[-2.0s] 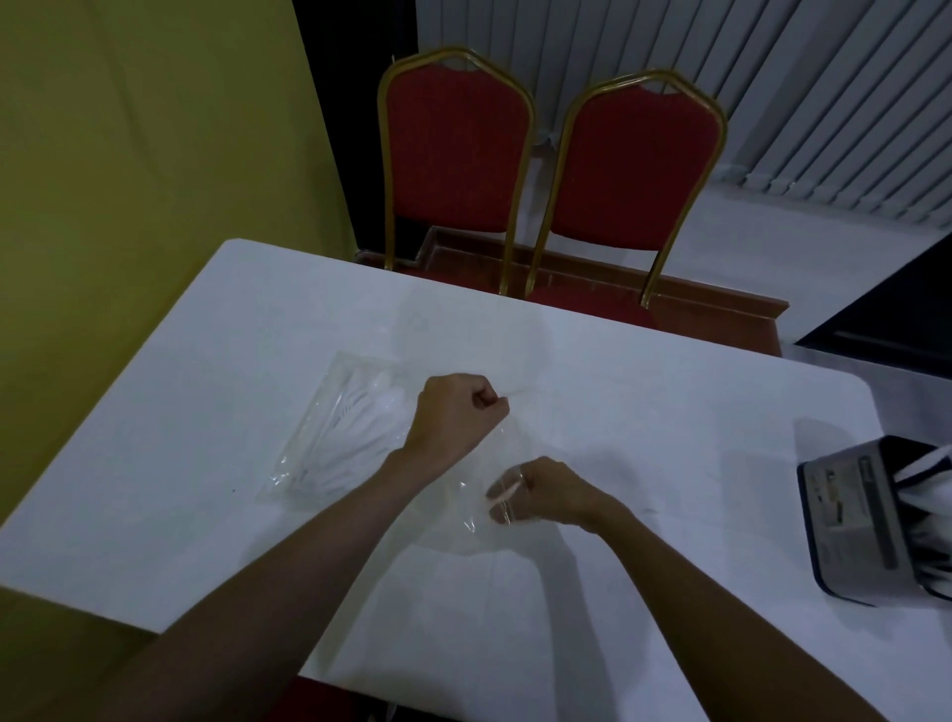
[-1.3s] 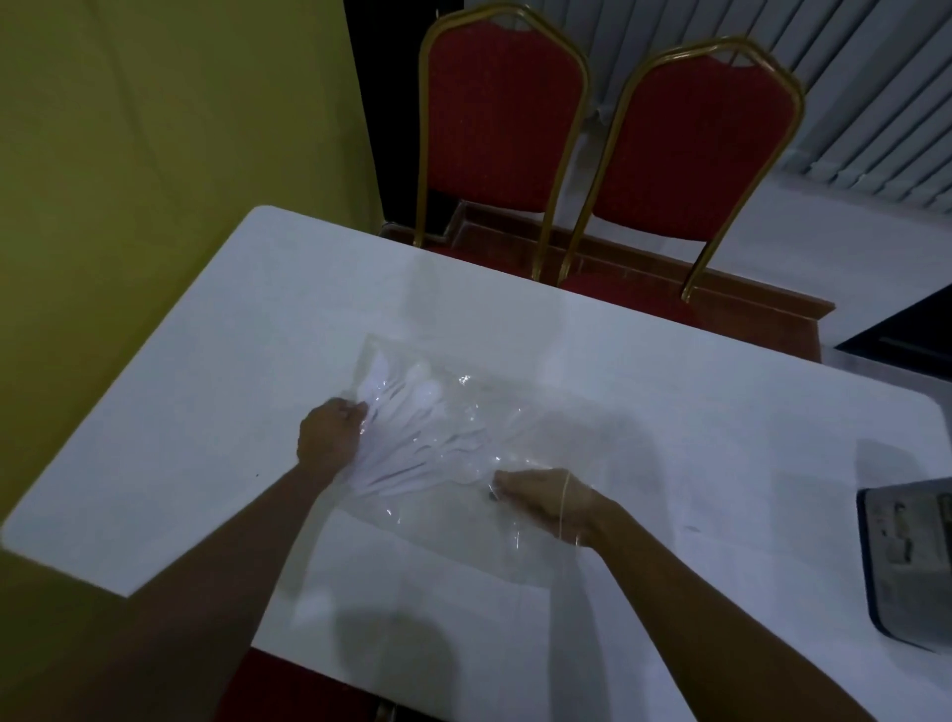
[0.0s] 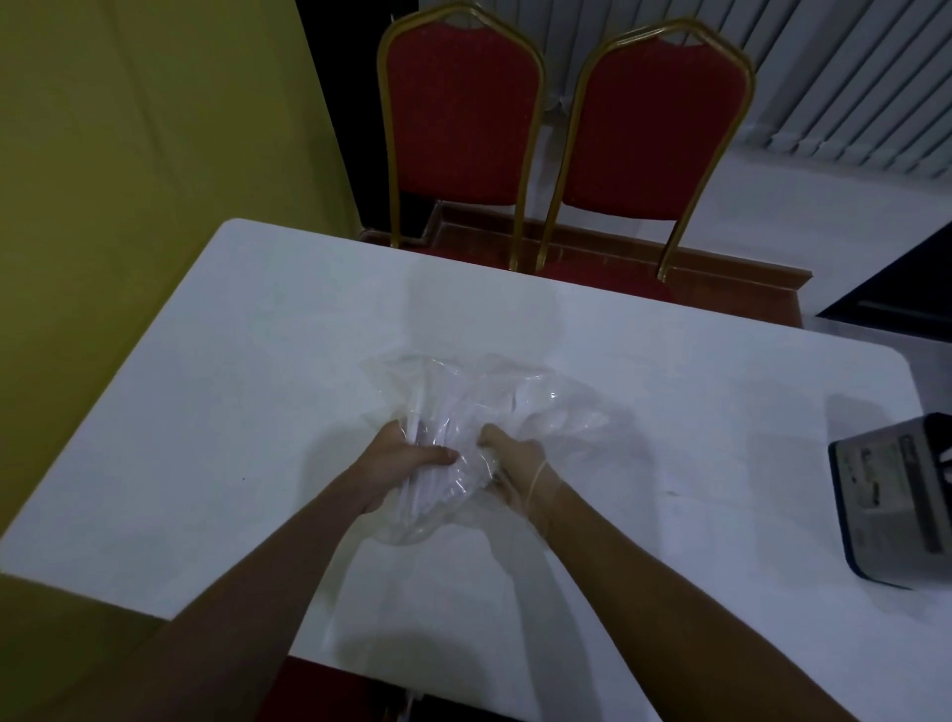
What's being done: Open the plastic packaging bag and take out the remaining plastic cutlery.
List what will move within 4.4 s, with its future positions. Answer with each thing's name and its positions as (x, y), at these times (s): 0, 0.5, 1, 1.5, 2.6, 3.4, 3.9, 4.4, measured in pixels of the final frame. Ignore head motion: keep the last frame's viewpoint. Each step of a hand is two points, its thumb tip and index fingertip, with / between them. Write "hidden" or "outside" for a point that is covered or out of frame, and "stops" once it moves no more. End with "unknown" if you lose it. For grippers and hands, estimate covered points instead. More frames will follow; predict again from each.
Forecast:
clear plastic packaging bag: (476, 444) (481, 440) (484, 448) (498, 464) (485, 467) (458, 463) (469, 454) (451, 455)
large handful of white plastic cutlery: (513, 427) (575, 440) (606, 451) (661, 468) (682, 487) stops
small handful of white plastic cutlery: hidden hidden (478, 453) (478, 453) (478, 453) (478, 453) (513, 461) (499, 472)
left hand: (458, 456)/(452, 438) (441, 467)/(420, 426) (400, 439)/(386, 426) (415, 446)/(396, 423) (399, 455)/(365, 436) (382, 402)/(370, 413) (417, 389)/(439, 410) (421, 438)/(439, 420)
right hand: (472, 440)/(468, 450) (534, 435)/(535, 445) (572, 459)/(565, 454) (630, 480)/(624, 485) (664, 492)/(722, 468) (548, 484)/(534, 497) (513, 466)/(513, 492) (483, 454)/(471, 468)

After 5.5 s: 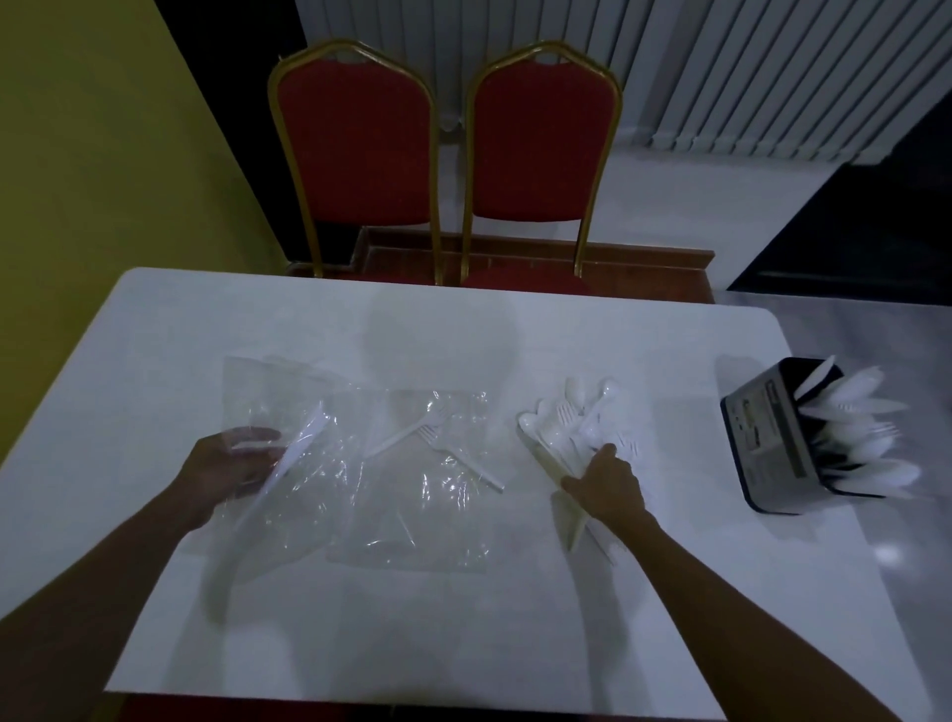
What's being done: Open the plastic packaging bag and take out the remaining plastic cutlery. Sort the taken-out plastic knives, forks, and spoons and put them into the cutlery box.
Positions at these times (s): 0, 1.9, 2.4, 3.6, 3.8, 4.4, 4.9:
clear plastic packaging bag: (354, 469) (343, 475) (341, 436) (316, 456) (314, 452) (304, 454) (304, 454)
few white plastic utensils: (431, 444) (419, 458) (397, 448) (583, 433) (602, 423) (599, 465) hidden
left hand: (281, 457)/(279, 441) (240, 446)/(234, 472) (248, 319)/(253, 352) (339, 458)/(288, 428) (421, 479)/(392, 449) (481, 488)/(438, 444) (507, 515)/(515, 469)
right hand: (557, 478)/(596, 457) (425, 432)/(429, 449) (405, 414)/(387, 438) (547, 456)/(574, 460) (594, 413)/(609, 413) (590, 466)/(602, 456) (554, 478)/(570, 473)

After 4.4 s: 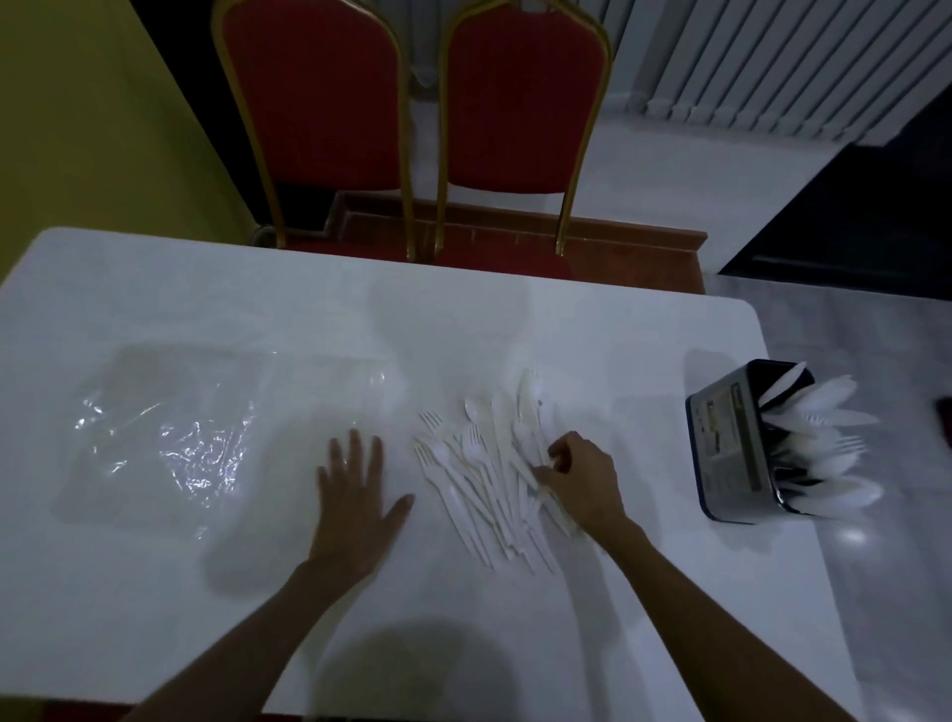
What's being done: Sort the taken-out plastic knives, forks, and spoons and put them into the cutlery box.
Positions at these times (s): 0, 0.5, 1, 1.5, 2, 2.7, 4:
bunch of white plastic knives: hidden hidden (520, 462) (499, 470) (513, 468) (518, 467) (529, 461)
thin bunch of white plastic knives: hidden hidden (419, 494) (401, 506) (419, 492) (446, 491) (451, 504)
left hand: (413, 491)/(374, 439) (444, 518)/(457, 468) (431, 500)/(408, 501) (421, 505)/(393, 503) (431, 491)/(414, 487) (473, 501)/(458, 511) (479, 520)/(467, 527)
right hand: (537, 468)/(552, 457) (496, 480)/(516, 475) (522, 471)/(536, 479) (494, 465)/(499, 463) (503, 478)/(523, 467) (513, 477)/(529, 480) (523, 484)/(538, 483)

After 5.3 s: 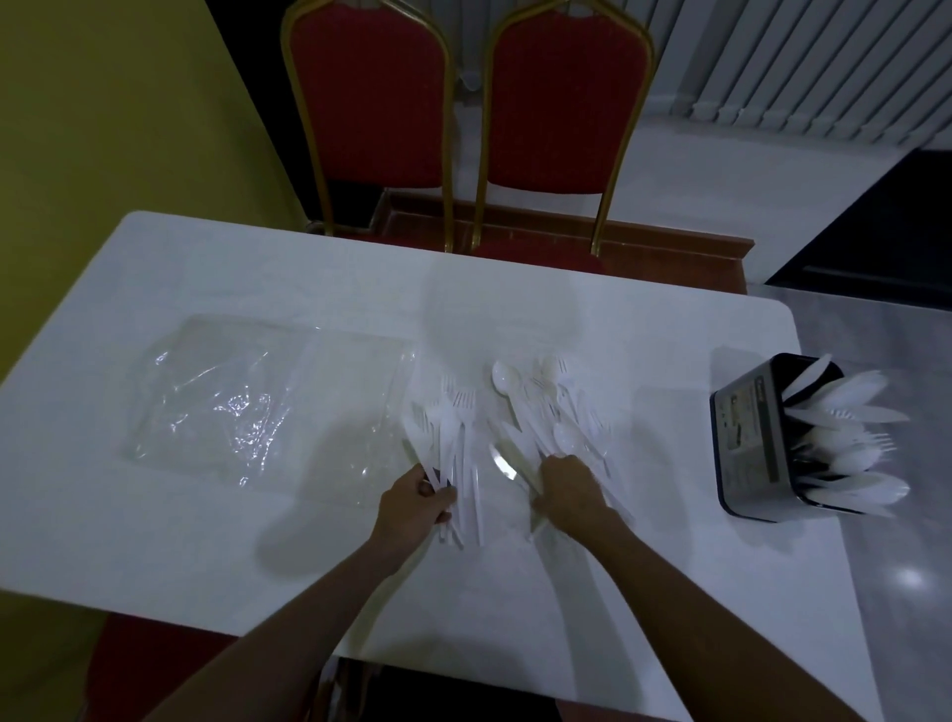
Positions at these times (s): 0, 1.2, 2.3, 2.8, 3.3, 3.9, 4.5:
bunch of white plastic knives: (525, 462) (725, 397) (871, 371) (854, 384) (854, 380) (836, 398) (837, 395)
thin bunch of white plastic knives: (430, 462) (574, 350) (856, 372) (850, 392) (863, 394) (866, 398) (848, 396)
left hand: (449, 488)/(446, 488) (570, 380)/(572, 387) (823, 397)/(813, 404) (784, 405)/(828, 390) (822, 415)/(821, 411) (822, 397)/(822, 391) (595, 420)/(600, 400)
right hand: (537, 484)/(543, 476) (682, 420)/(689, 417) (850, 399)/(876, 402) (848, 412)/(876, 412) (849, 418)/(878, 412) (896, 387)/(896, 370) (713, 401)/(696, 383)

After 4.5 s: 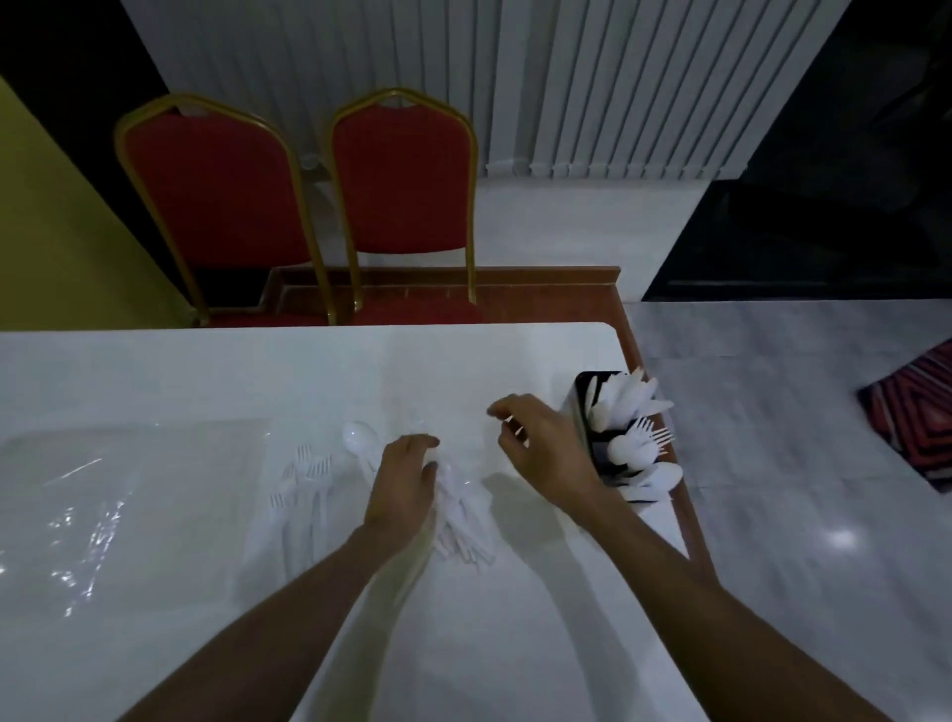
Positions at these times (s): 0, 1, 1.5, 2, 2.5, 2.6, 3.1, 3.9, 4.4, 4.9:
bunch of white plastic knives: hidden (452, 502) (450, 496) (455, 492) (482, 476) (488, 477) (505, 471) (499, 463) (473, 476) (486, 469)
thin bunch of white plastic knives: hidden hidden (354, 516) (357, 509) (412, 492) (425, 493) (430, 491) (431, 495) (405, 493) (391, 481)
left hand: (430, 463)/(435, 443) (398, 558)/(389, 549) (344, 540)/(333, 538) (365, 497)/(352, 505) (424, 485)/(414, 495) (436, 488)/(424, 501) (437, 495)/(429, 501) (456, 492)/(426, 493) (422, 497)/(412, 511) (403, 477)/(402, 492)
right hand: (509, 427)/(493, 413) (452, 485)/(453, 493) (432, 504)/(447, 503) (442, 495)/(460, 490) (477, 483)/(493, 493) (478, 482)/(493, 491) (490, 478)/(508, 488) (498, 460)/(508, 470) (456, 481)/(467, 480) (480, 469)/(489, 485)

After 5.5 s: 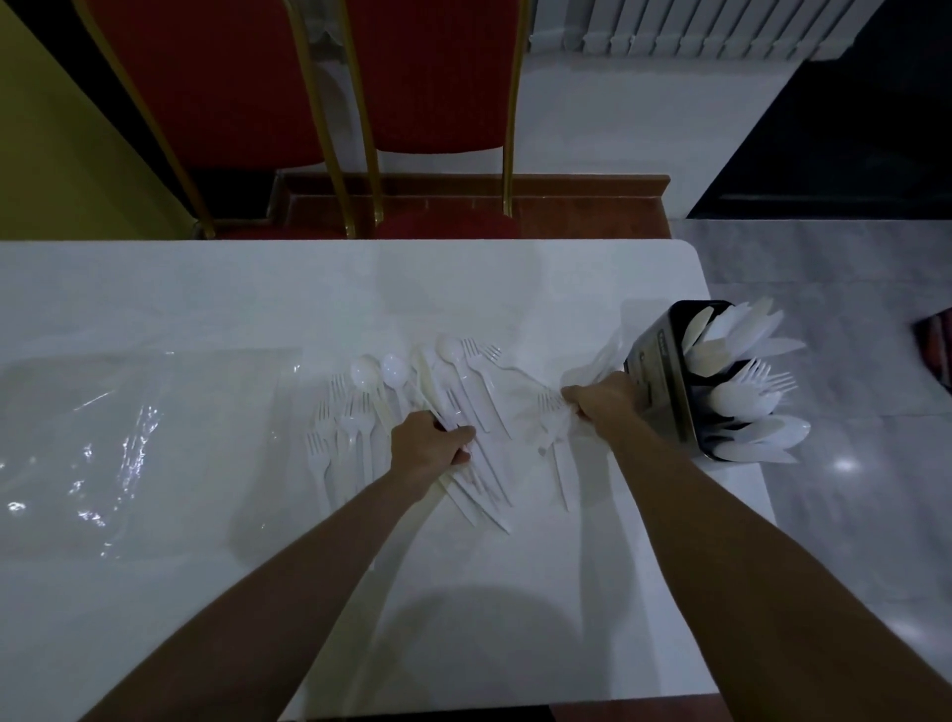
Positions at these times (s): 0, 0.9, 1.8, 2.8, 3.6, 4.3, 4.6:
bunch of white plastic knives: (588, 387) (522, 429) (916, 298) (779, 315) (759, 334) (763, 343) (763, 343)
thin bunch of white plastic knives: (451, 424) (410, 430) (655, 288) (728, 325) (735, 337) (727, 348) (727, 348)
left hand: (469, 428)/(458, 438) (436, 424)/(437, 437) (671, 302)/(673, 306) (720, 339)/(716, 327) (717, 352)/(707, 348) (619, 352)/(640, 315) (472, 380)/(494, 355)
right hand: (563, 390)/(584, 398) (506, 448)/(523, 456) (819, 317)/(828, 329) (730, 345)/(749, 336) (746, 363)/(758, 347) (796, 299)/(844, 247) (580, 362)/(567, 335)

